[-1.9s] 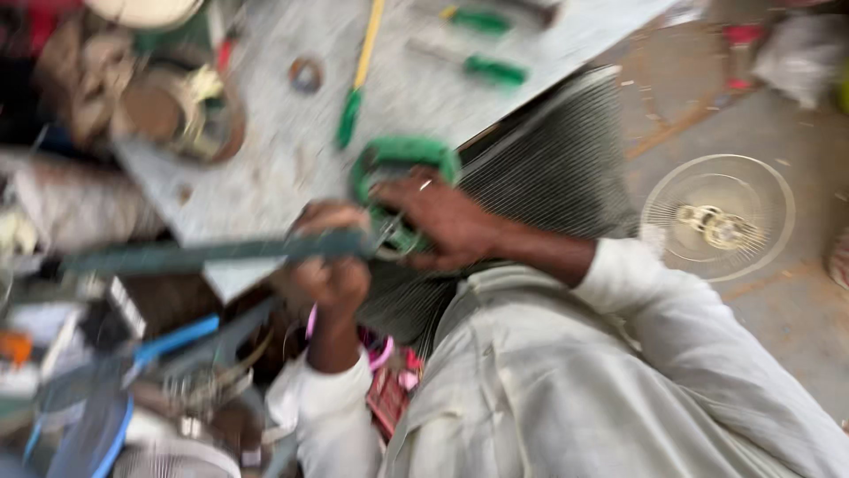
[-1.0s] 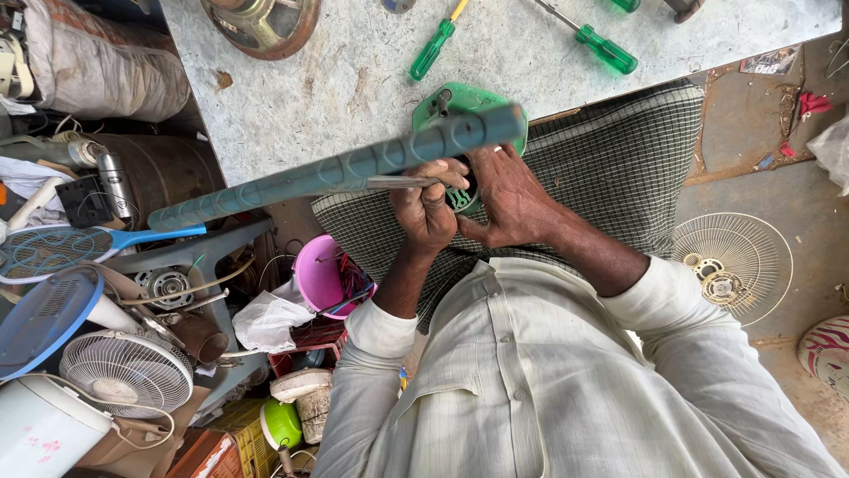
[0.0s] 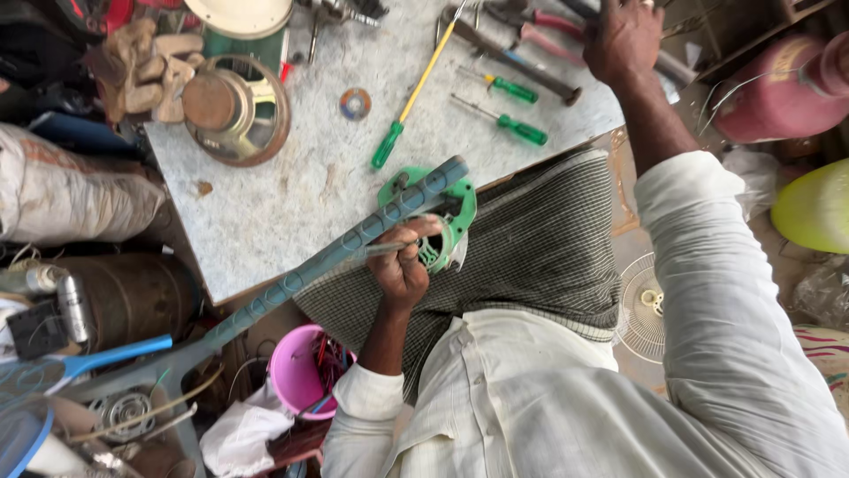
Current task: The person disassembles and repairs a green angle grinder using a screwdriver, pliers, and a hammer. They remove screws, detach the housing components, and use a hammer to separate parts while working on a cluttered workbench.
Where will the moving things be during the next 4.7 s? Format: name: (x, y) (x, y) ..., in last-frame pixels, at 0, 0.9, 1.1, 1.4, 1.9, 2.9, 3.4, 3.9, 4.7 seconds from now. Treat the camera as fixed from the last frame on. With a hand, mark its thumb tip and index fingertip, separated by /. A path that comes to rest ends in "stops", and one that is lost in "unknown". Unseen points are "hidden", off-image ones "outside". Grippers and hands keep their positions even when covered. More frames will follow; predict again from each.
green power tool with metal gear head: (432, 219) (448, 211) (449, 207) (445, 202) (447, 210) (440, 201) (445, 203) (457, 192) (438, 184)
T-handle socket wrench with teal grip: (352, 250) (340, 219) (345, 212) (341, 197) (341, 168) (411, 170) (318, 182) (329, 198) (382, 158)
rusty sledgehammer: (643, 46) outside outside outside (489, 167) (437, 88) (434, 63) (387, 101) (422, 67)
left hand: (409, 249)/(410, 231) (408, 227)/(406, 211) (409, 219)/(408, 202) (409, 211)/(405, 193) (410, 203)/(409, 184) (424, 203)/(432, 187) (420, 196)/(424, 179) (424, 189)/(425, 181) (420, 195)/(431, 185)
right hand: (587, 29)/outside outside outside outside (428, 153)/(396, 44) (507, 108)/(434, 69) (515, 104)/(445, 106) (502, 125)/(437, 120) (484, 152)/(421, 132)

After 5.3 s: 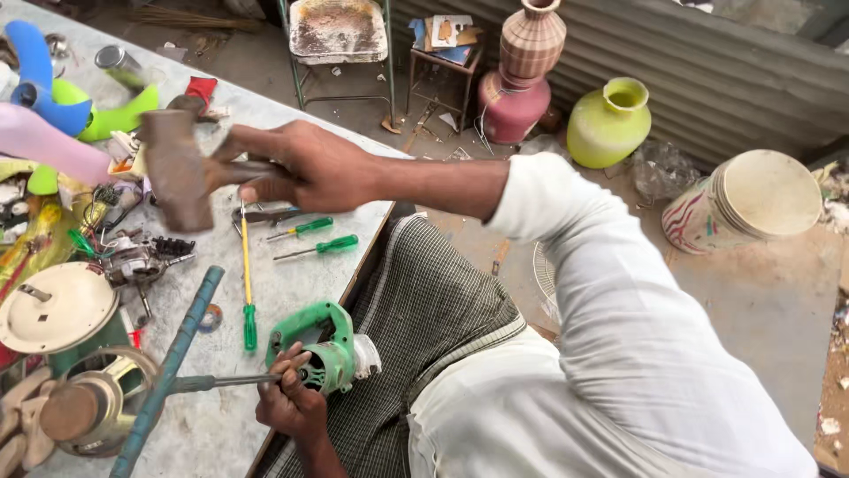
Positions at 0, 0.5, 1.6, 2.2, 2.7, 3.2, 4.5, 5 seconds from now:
green power tool with metal gear head: (322, 351) (337, 352) (348, 340) (313, 355) (322, 363) (311, 367) (246, 315) (239, 307)
T-handle socket wrench with teal grip: (210, 382) (231, 415) (271, 404) (215, 454) (196, 392) (186, 358) (179, 381) (179, 381)
rusty sledgehammer: (212, 173) (294, 158) (287, 169) stops
left hand: (287, 367)/(291, 358) (308, 377)/(302, 369) (328, 379)/(338, 372) (299, 380)/(304, 368) (183, 439)/(200, 435) (192, 430)/(189, 441) (252, 344)/(207, 337) (225, 333)/(190, 340)
right hand: (248, 202)/(230, 165) (306, 175)/(308, 160) (268, 204)/(253, 193) (367, 412)/(309, 352) (356, 407)/(313, 352) (347, 402)/(305, 358) (178, 322)/(209, 295) (262, 315)/(210, 267)

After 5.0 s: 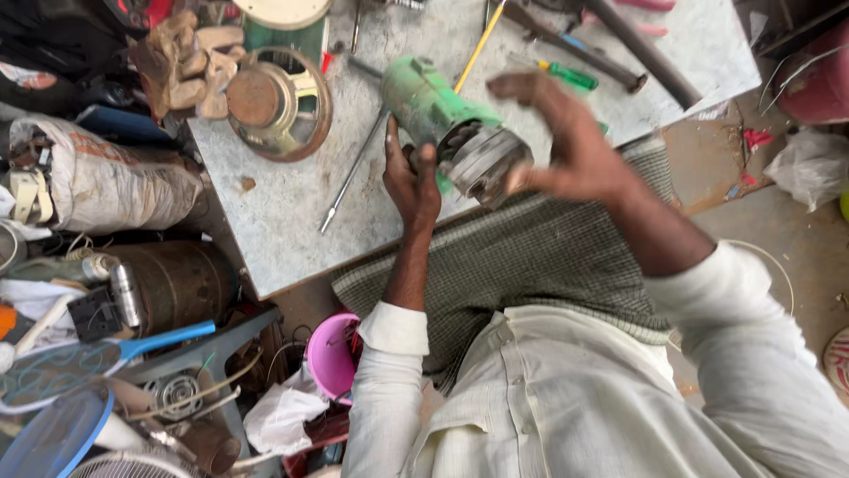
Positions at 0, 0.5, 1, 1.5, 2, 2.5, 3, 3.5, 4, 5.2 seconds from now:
green power tool with metal gear head: (454, 130) (439, 122) (424, 132) (434, 127) (440, 147) (414, 164) (421, 182) (438, 169) (427, 162) (452, 166)
left hand: (431, 149)/(390, 119) (404, 132)/(391, 112) (394, 59)/(384, 54) (420, 56)/(414, 46) (439, 66)/(429, 84) (407, 79)/(410, 105) (400, 93)/(431, 105) (425, 87)/(443, 104) (415, 101)/(430, 109) (440, 107)/(451, 121)
right hand: (503, 190)/(494, 89) (446, 215)/(471, 146) (451, 244)/(461, 178) (437, 219)/(452, 176) (440, 177)/(466, 128) (413, 179)/(434, 128) (402, 211)/(406, 138) (423, 216)/(402, 157) (424, 212)/(438, 125) (474, 205)/(464, 139)

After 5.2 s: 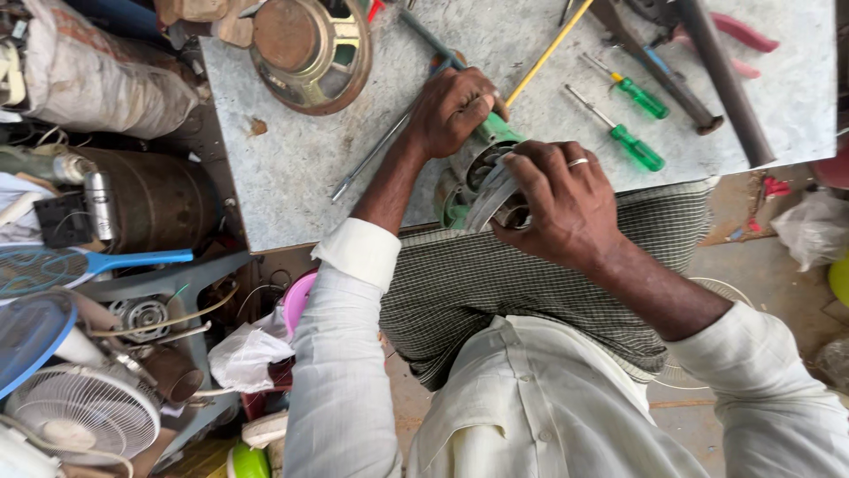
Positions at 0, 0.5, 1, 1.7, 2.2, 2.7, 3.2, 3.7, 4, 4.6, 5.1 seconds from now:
green power tool with metal gear head: (487, 173) (508, 154) (515, 147) (482, 149) (476, 140) (471, 143) (464, 138) (446, 166) (449, 140) (469, 184) (488, 176)
left hand: (492, 101)/(498, 117) (492, 75)/(496, 91) (493, 69)/(496, 64) (450, 65)/(466, 89) (445, 52)/(457, 78) (422, 55)/(438, 78) (402, 58)/(412, 62) (425, 74)/(428, 97) (407, 87)/(410, 58) (430, 114)/(448, 118) (455, 92)/(472, 104)
right hand: (500, 222)/(511, 153) (512, 185)/(584, 108) (528, 167)/(591, 79) (483, 175)/(552, 71) (479, 172)/(555, 67) (554, 150)/(558, 121) (544, 88)/(552, 57) (485, 167)/(479, 121) (490, 183)/(528, 68) (498, 234)/(535, 168) (503, 252)/(540, 219)

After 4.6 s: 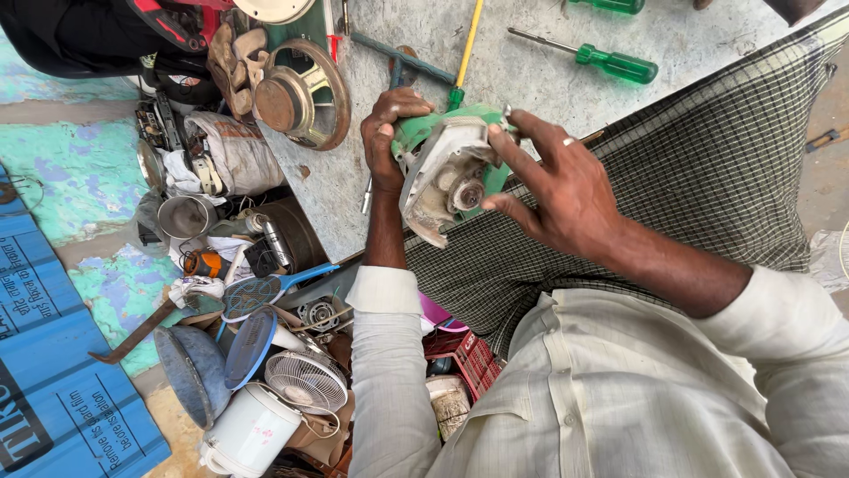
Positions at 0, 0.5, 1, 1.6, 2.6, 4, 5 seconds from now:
green power tool with metal gear head: (448, 170) (479, 151) (469, 141) (470, 128) (477, 106) (472, 109) (488, 94)
long yellow-shaft screwdriver with green handle: (468, 46) (468, 46) (468, 46) (468, 46) (468, 46) hidden outside
left hand: (390, 126)/(427, 112) (409, 93)/(447, 87) (389, 126)/(434, 77) (414, 153)/(433, 55) (432, 94)/(447, 32) (433, 111)/(444, 42) (450, 89)/(457, 24)
right hand: (486, 209)/(494, 132) (521, 220)/(548, 173) (528, 156)/(545, 122) (525, 111)/(548, 97) (610, 72)/(613, 44) unknown

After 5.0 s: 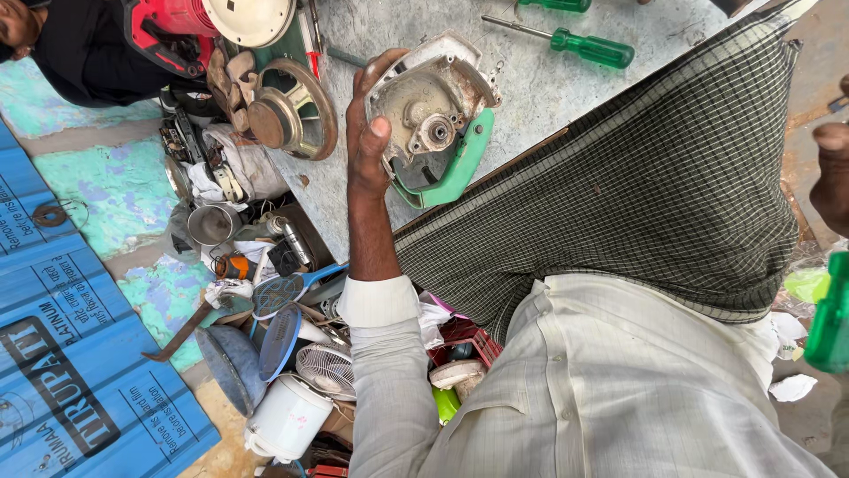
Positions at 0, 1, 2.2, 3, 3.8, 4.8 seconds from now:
green power tool with metal gear head: (431, 122) (439, 118) (436, 61) stops
long yellow-shaft screwdriver with green handle: (830, 312) hidden (790, 91) (646, 191) (628, 210) (684, 105)
left hand: (384, 128)/(397, 56) (381, 123)/(396, 51) (659, 213)/(659, 186) (512, 213)/(513, 189) (525, 233)/(519, 206) (607, 179)/(594, 161)
right hand: (804, 96)/(807, 61) (838, 114)/outside outside/(781, 68) (684, 179)/(674, 165) (688, 199)/(649, 176) (591, 167)/(578, 151)

